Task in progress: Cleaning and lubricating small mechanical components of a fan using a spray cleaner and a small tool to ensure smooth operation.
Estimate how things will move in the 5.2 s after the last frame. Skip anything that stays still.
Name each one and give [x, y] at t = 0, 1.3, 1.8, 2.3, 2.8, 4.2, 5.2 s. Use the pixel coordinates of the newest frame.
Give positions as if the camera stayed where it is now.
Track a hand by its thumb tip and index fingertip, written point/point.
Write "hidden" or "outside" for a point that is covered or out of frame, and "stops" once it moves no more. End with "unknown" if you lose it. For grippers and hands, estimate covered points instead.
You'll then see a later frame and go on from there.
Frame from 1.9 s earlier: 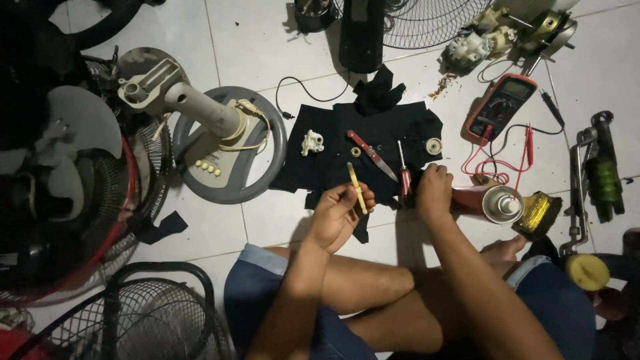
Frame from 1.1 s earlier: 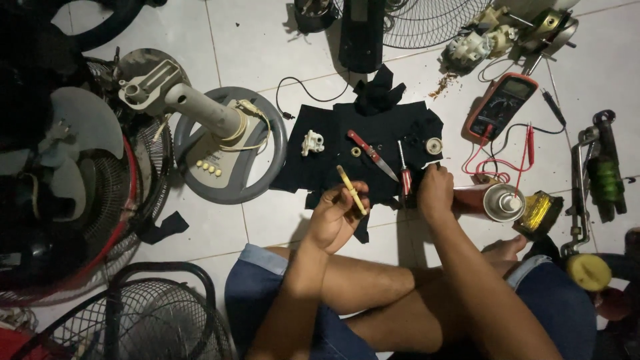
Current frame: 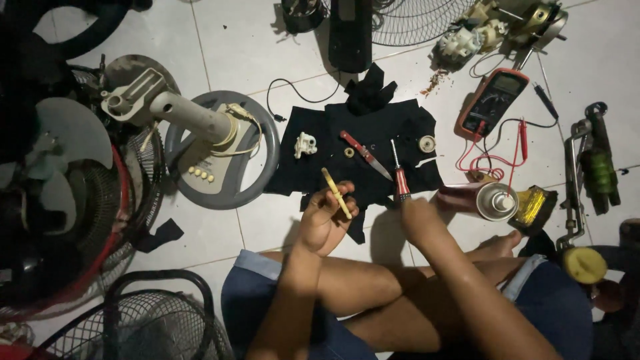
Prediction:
yellow plastic shaft: [336, 193] [313, 180] [338, 182] [355, 186] [359, 190] [364, 196] [367, 199]
left hand: [330, 194]/[343, 188] [305, 182]/[319, 174] [333, 184]/[343, 178] [351, 190]/[362, 189] [355, 192]/[364, 197] [367, 201]/[368, 197] [372, 202]/[370, 200]
right hand: [409, 210]/[409, 214] [424, 172]/[426, 174] [399, 170]/[402, 162] [364, 194]/[369, 184] [368, 194]/[372, 185] [378, 190]/[385, 175] [375, 187]/[389, 182]

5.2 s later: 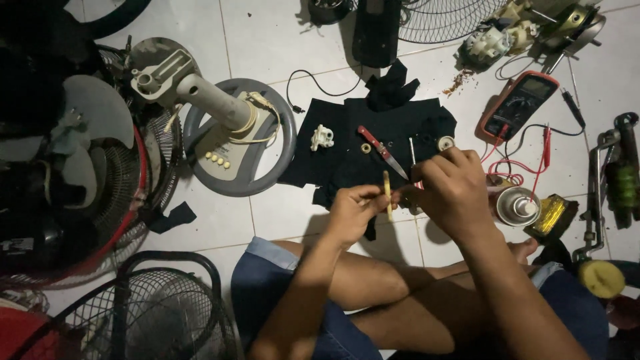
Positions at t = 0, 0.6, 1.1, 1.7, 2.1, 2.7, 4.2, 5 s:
yellow plastic shaft: [388, 196] [347, 173] [343, 176] [358, 189] [367, 198] [376, 209] [358, 190] [376, 202]
small beige gear: [366, 148] [366, 148] [376, 171] [388, 198] [388, 202] [387, 208] [395, 196] [390, 203]
left hand: [394, 199]/[392, 197] [345, 173]/[354, 170] [339, 177]/[347, 171] [362, 194]/[359, 187] [369, 200]/[365, 195] [385, 215]/[378, 207] [356, 191]/[355, 187] [385, 206]/[381, 199]
right hand: [398, 184]/[415, 179] [380, 151]/[378, 142] [367, 159]/[364, 151] [396, 206]/[395, 188] [394, 211]/[394, 191] [391, 218]/[394, 202] [386, 207]/[395, 189] [383, 212]/[391, 197]

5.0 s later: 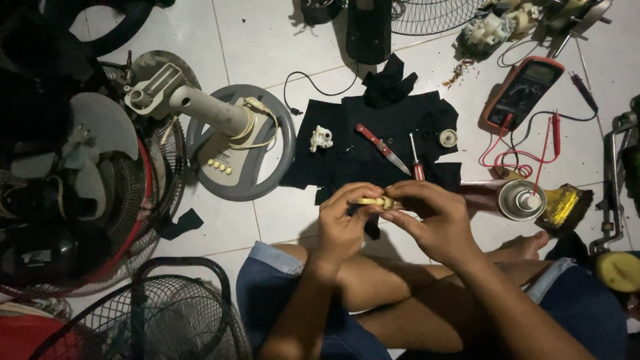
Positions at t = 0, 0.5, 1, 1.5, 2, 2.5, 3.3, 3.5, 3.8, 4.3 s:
yellow plastic shaft: [374, 202] [379, 208] [375, 214] [376, 213] [379, 203] [379, 205] [383, 214] [381, 214] [380, 214] [375, 205]
small beige gear: [386, 203] [387, 208] [388, 214] [388, 213] [390, 204] [390, 207] [395, 214] [393, 215] [391, 214] [388, 207]
left hand: [383, 206]/[379, 199] [387, 212]/[383, 205] [390, 218]/[383, 209] [389, 219]/[384, 209] [391, 208]/[389, 200] [386, 208]/[387, 202] [389, 216]/[392, 209] [388, 217]/[390, 212] [387, 219]/[388, 211] [386, 207]/[380, 197]
right hand: [383, 212]/[389, 196] [389, 218]/[392, 198] [390, 224]/[395, 205] [391, 225]/[396, 205] [391, 212]/[398, 195] [393, 213]/[401, 197] [396, 222]/[403, 207] [394, 223]/[403, 209] [392, 222]/[399, 207] [390, 214]/[399, 202]

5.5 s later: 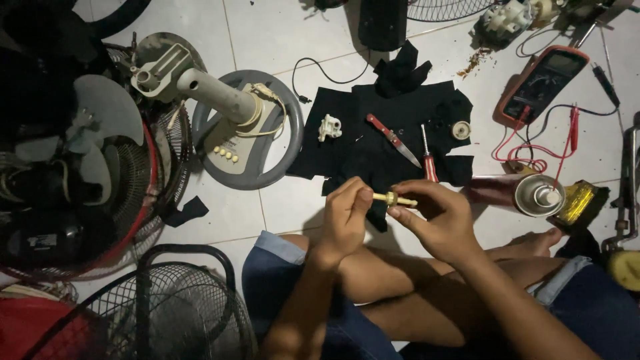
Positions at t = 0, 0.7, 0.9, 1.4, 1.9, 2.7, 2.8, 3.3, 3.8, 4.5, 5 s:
yellow plastic shaft: [388, 198] [386, 193] [388, 193] [388, 195] [381, 196] [399, 170] [411, 168] [395, 168] [386, 160] stops
small beige gear: [391, 199] [394, 192] [395, 192] [394, 197] [390, 198] [407, 176] [419, 174] [397, 176] [389, 168] stops
small black wiping rag: [377, 215] [377, 215] [377, 215] [377, 215] [377, 215] [377, 215] [377, 215] [394, 203] [416, 195] [404, 190] [411, 191]
left hand: [367, 188]/[367, 213] [334, 195]/[373, 203] [376, 195]/[377, 185] [383, 191]/[382, 188] [390, 199]/[389, 194] [369, 180]/[372, 184] [360, 175]/[360, 193] [369, 198]/[362, 192] [382, 178]/[373, 157] [374, 157]/[391, 169] [382, 157]/[391, 181]
right hand: [392, 213]/[398, 191] [399, 206]/[401, 185] [395, 204]/[397, 183] [405, 193]/[392, 189] [395, 202]/[393, 187] [410, 184]/[409, 172] [421, 185]/[422, 170] [395, 184]/[398, 174] [392, 178]/[390, 165] [389, 174]/[392, 162] [388, 176]/[391, 167]

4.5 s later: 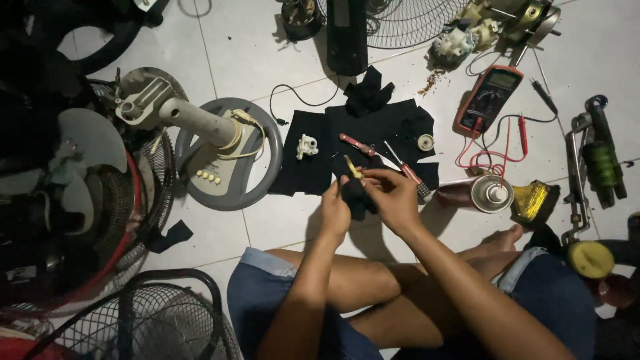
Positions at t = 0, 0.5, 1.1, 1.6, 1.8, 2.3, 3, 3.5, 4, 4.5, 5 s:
yellow plastic shaft: [353, 168] [352, 170] [348, 171] [358, 163] [349, 175] [345, 176] [330, 149] stops
small beige gear: [358, 176] [357, 178] [353, 179] [363, 171] [353, 181] [350, 184] [333, 156] [328, 151] stops
large round beige gear: [425, 142] [425, 142] [425, 142] [425, 142] [425, 142] [425, 142] [425, 142] [425, 142] [430, 146] [407, 161] [412, 189]
small black wiping rag: [356, 198] [356, 199] [356, 203] [356, 193] [354, 206] [353, 214] [367, 228] [365, 229] [375, 239] stops
left hand: [344, 170]/[362, 181] [350, 170]/[361, 192] [331, 171]/[353, 194] [337, 177]/[340, 160] [347, 173]/[346, 163] [347, 185]/[357, 194] [364, 231]/[362, 235] [372, 225]/[365, 227] [373, 233]/[369, 232] [375, 225]/[372, 221] [356, 224]/[361, 219]
right hand: [360, 186]/[362, 174] [358, 187]/[360, 179] [361, 189]/[360, 179] [372, 181]/[374, 163] [358, 192]/[361, 175] [356, 192]/[355, 183] [337, 161]/[343, 152] [374, 151]/[380, 156] [429, 151]/[444, 138] [413, 164]/[412, 146] [425, 188]/[405, 164]

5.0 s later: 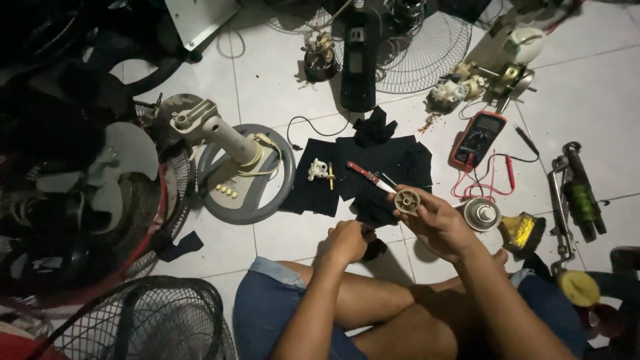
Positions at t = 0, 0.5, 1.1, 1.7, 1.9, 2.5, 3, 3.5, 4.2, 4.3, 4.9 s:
large round beige gear: [406, 201] [415, 187] [412, 243] [411, 243] [411, 244] [389, 215] [387, 234] [371, 231] [359, 222] stops
red spray can: [478, 214] [478, 214] [478, 214] [478, 214] [478, 214] [478, 214] [478, 214] [470, 210] [494, 243] [481, 252] [422, 263]
small black wiping rag: [373, 245] [365, 249] [342, 248] [366, 246] stops
left hand: [358, 237]/[361, 235] [356, 245]/[358, 239] [379, 232]/[376, 228] [329, 196]/[332, 196] [320, 197]/[323, 197] [371, 212]/[367, 186] [397, 248]/[391, 219] [383, 239]/[370, 214] [371, 229]/[353, 206] [370, 228]/[352, 207] [370, 223]/[352, 212]
right hand: [418, 205]/[400, 187] [419, 197]/[416, 180] [420, 251]/[415, 245] [412, 246]/[410, 242] [411, 247]/[409, 243] [400, 216]/[386, 205] [399, 228]/[382, 219] [451, 205]/[510, 183] [478, 236]/[563, 222] [465, 246]/[519, 223] [407, 278]/[407, 249]

